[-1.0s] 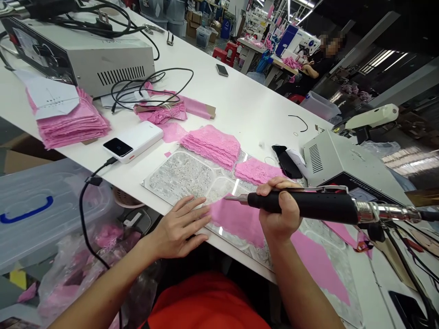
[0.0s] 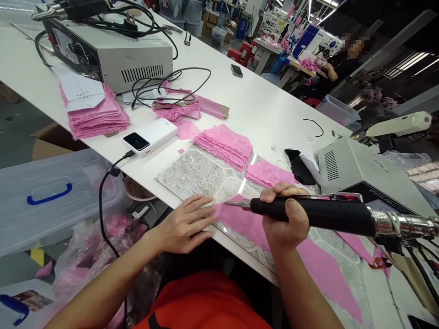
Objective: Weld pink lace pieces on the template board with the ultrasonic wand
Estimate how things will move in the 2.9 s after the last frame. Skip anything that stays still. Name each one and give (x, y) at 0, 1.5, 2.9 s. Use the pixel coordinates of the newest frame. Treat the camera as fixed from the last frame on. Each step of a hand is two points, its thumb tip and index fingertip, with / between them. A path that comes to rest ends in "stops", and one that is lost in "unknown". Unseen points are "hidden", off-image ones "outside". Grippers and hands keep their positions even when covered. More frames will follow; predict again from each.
black and silver ultrasonic wand: (334, 215) (322, 215) outside
left hand: (209, 231)/(221, 219) (204, 231)/(217, 222) (308, 275)/(312, 253)
right hand: (288, 201)/(285, 197) (281, 203)/(278, 199) (421, 262)/(419, 256)

